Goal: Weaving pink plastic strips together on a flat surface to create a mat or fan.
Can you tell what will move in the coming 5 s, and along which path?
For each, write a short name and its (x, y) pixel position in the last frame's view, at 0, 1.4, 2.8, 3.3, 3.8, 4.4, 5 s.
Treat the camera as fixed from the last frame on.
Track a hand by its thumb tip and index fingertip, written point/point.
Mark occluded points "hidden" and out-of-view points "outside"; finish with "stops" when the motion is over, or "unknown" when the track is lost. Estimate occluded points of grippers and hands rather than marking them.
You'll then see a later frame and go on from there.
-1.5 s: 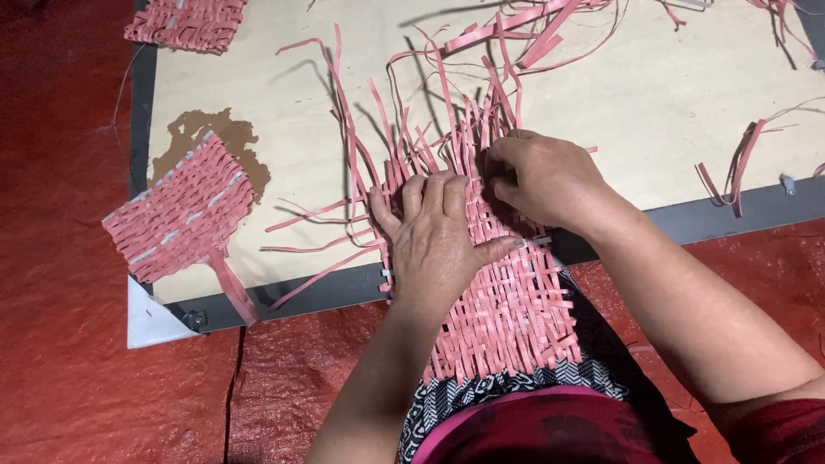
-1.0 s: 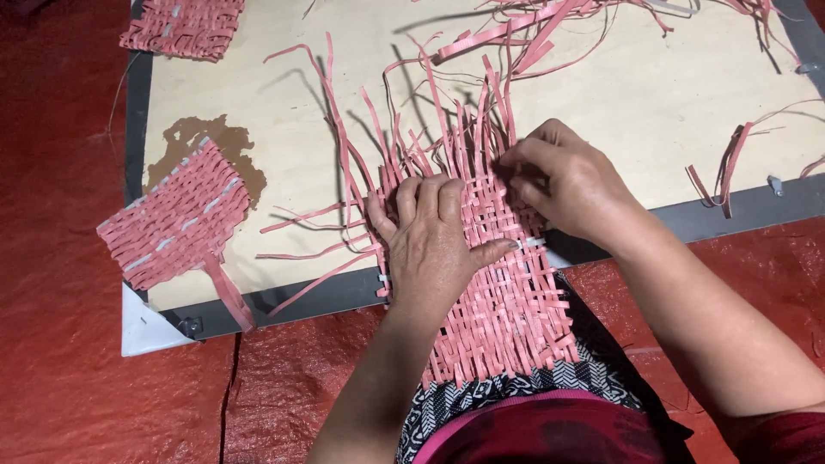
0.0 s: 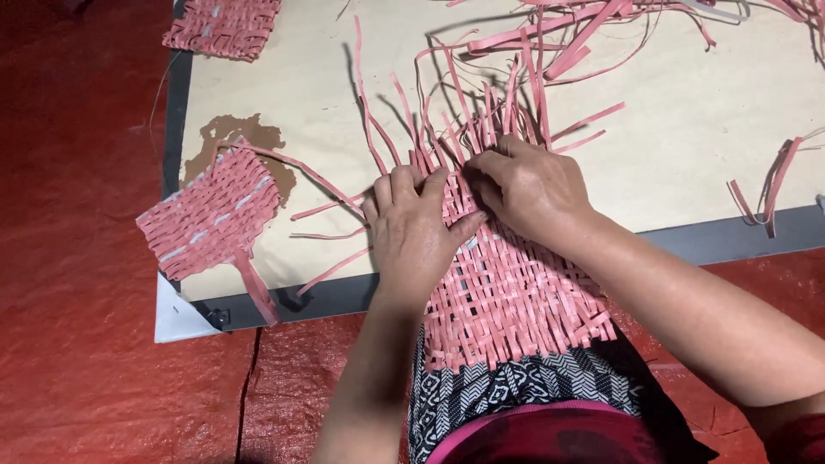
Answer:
left hand: (483, 220)/(443, 175) (457, 197)/(438, 183) (461, 202)/(438, 174) (459, 200)/(437, 178) (439, 211)/(415, 171) (424, 229)/(392, 195) (425, 222)/(398, 201)
right hand: (489, 187)/(478, 166) (493, 162)/(470, 155) (496, 174)/(469, 167) (493, 181)/(471, 173) (569, 134)/(548, 100) (479, 203)/(477, 166) (475, 203)/(475, 169)

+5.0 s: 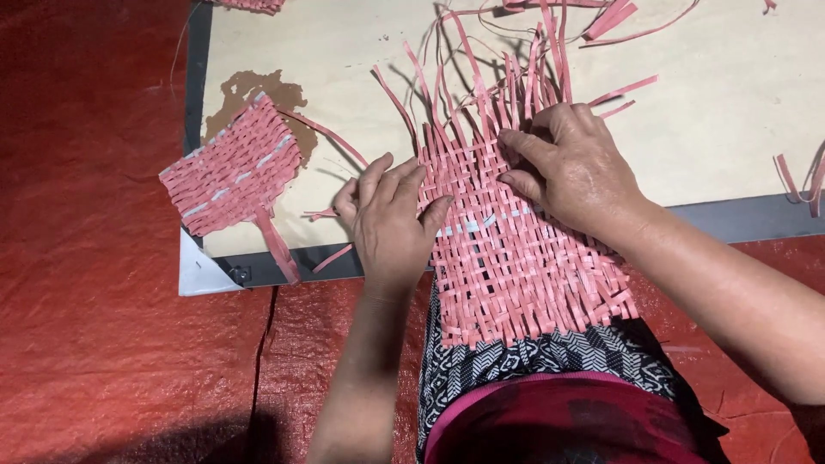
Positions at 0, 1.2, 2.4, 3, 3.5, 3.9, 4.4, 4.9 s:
large unfinished pink woven mat: (511, 235) (516, 229) (470, 139) (518, 190) (519, 191) (526, 183) (519, 183) (527, 231)
left hand: (451, 194)/(423, 171) (432, 341)/(417, 316) (483, 249)/(482, 210) (571, 283)/(576, 236) (584, 313)/(582, 237) (594, 297)/(596, 238) (449, 287)/(437, 244) (443, 251)/(445, 220)
right hand: (505, 176)/(507, 140) (610, 272)/(618, 238) (665, 287)/(679, 207) (686, 229)/(649, 203) (717, 209)/(697, 165) (733, 198)/(710, 172) (531, 183)/(507, 165) (481, 231)/(471, 243)

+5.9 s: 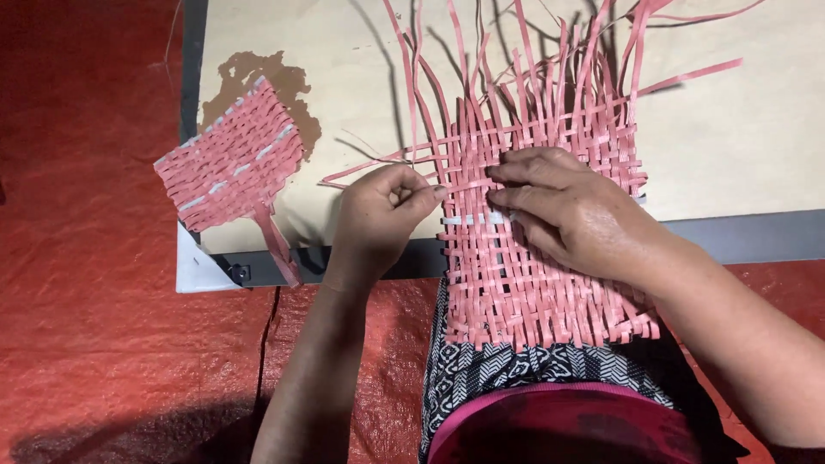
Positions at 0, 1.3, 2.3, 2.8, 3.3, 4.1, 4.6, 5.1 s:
left hand: (436, 194)/(423, 208) (425, 197)/(418, 213) (426, 191)/(417, 204) (424, 194)/(413, 207) (433, 194)/(423, 213) (442, 184)/(430, 190) stops
right hand: (518, 219)/(496, 197) (491, 242)/(486, 186) (501, 231)/(487, 184) (503, 229)/(485, 184) (502, 230)/(485, 187) (496, 231)/(485, 186) (496, 231)/(491, 196) (498, 232)/(491, 196)

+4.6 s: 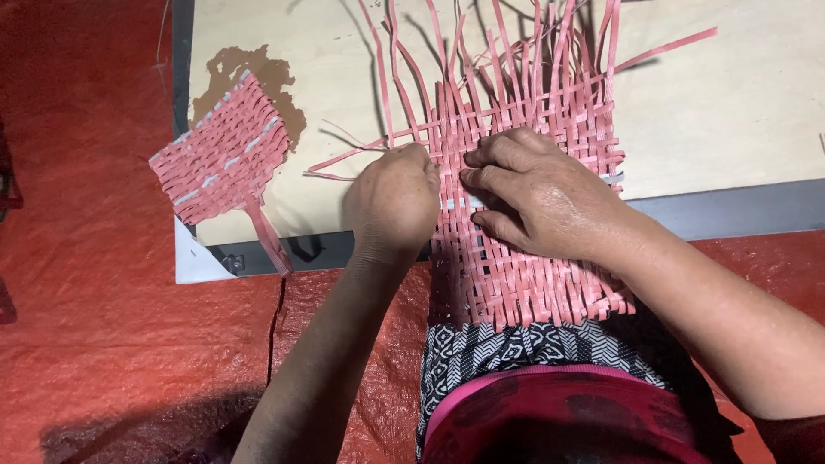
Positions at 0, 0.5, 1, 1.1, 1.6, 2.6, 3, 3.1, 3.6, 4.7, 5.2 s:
left hand: (428, 166)/(417, 181) (429, 167)/(418, 179) (427, 172)/(414, 181) (427, 176)/(414, 178) (423, 168)/(414, 184) (419, 180)/(414, 177) (419, 177)/(416, 176) (420, 175)/(417, 174) (422, 168)/(422, 173) (415, 177)/(410, 175) (420, 172)/(414, 176)
right hand: (479, 217)/(473, 182) (481, 218)/(473, 182) (479, 217)/(469, 181) (479, 216)/(470, 181) (477, 217)/(467, 184) (471, 215)/(470, 187) (469, 215)/(470, 186) (469, 214)/(471, 186) (467, 216)/(469, 187) (494, 187)/(485, 160) (487, 192)/(483, 174)

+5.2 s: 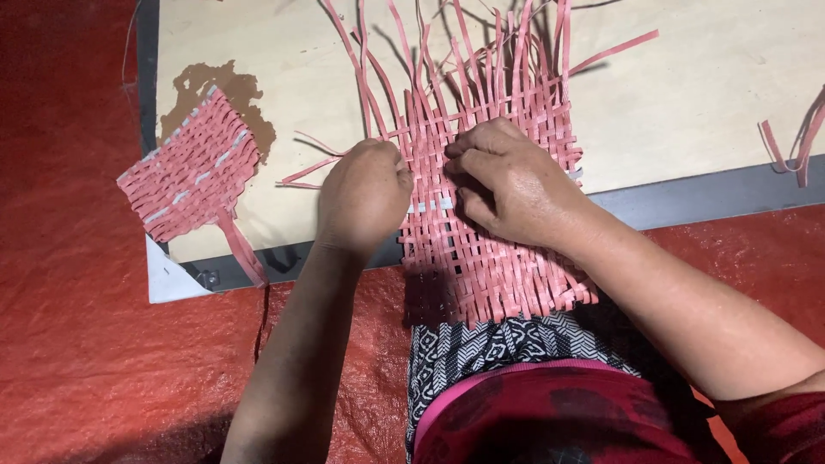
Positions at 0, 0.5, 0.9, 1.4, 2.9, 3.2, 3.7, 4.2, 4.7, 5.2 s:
left hand: (400, 176)/(394, 181) (381, 187)/(379, 191) (389, 182)/(387, 187) (392, 183)/(387, 184) (432, 175)/(417, 168) (434, 172)/(420, 167) (438, 167)/(424, 164) (421, 176)/(415, 172) (389, 189)/(379, 183) (391, 183)/(383, 192)
right hand: (465, 193)/(460, 175) (488, 176)/(462, 122) (488, 181)/(456, 111) (485, 182)/(454, 112) (483, 183)/(453, 121) (483, 185)/(451, 122) (483, 186)/(451, 124) (489, 183)/(455, 120) stops

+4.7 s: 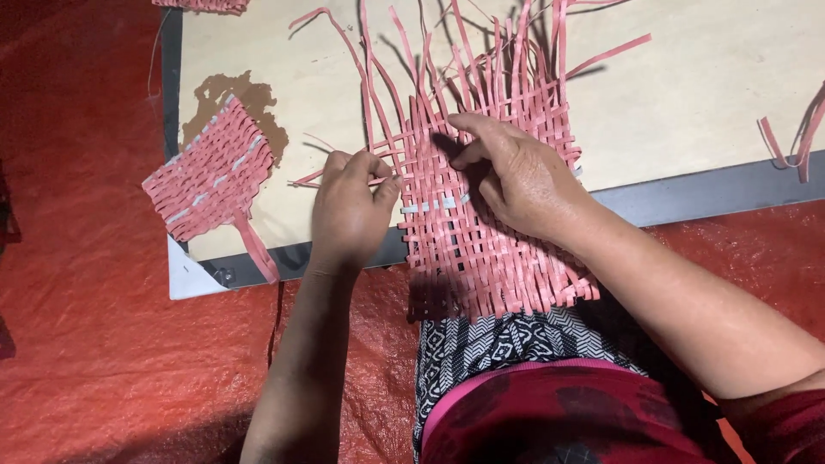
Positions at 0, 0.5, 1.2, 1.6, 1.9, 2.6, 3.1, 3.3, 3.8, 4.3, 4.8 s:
left hand: (392, 184)/(383, 179) (394, 179)/(387, 188) (401, 172)/(393, 184) (400, 169)/(396, 184) (398, 171)/(390, 187) (403, 160)/(399, 156) (449, 166)/(456, 161) (450, 160)/(451, 159) (446, 166)/(453, 166) (460, 159)/(468, 161) (458, 167)/(464, 163)
right hand: (492, 177)/(458, 121) (493, 175)/(456, 119) (504, 145)/(477, 86) (511, 155)/(478, 88) (497, 167)/(490, 134) (490, 188)/(482, 152) (490, 185)/(485, 153) (486, 182)/(482, 151) (486, 180)/(482, 150) (485, 186)/(482, 157) (485, 185)/(479, 157)

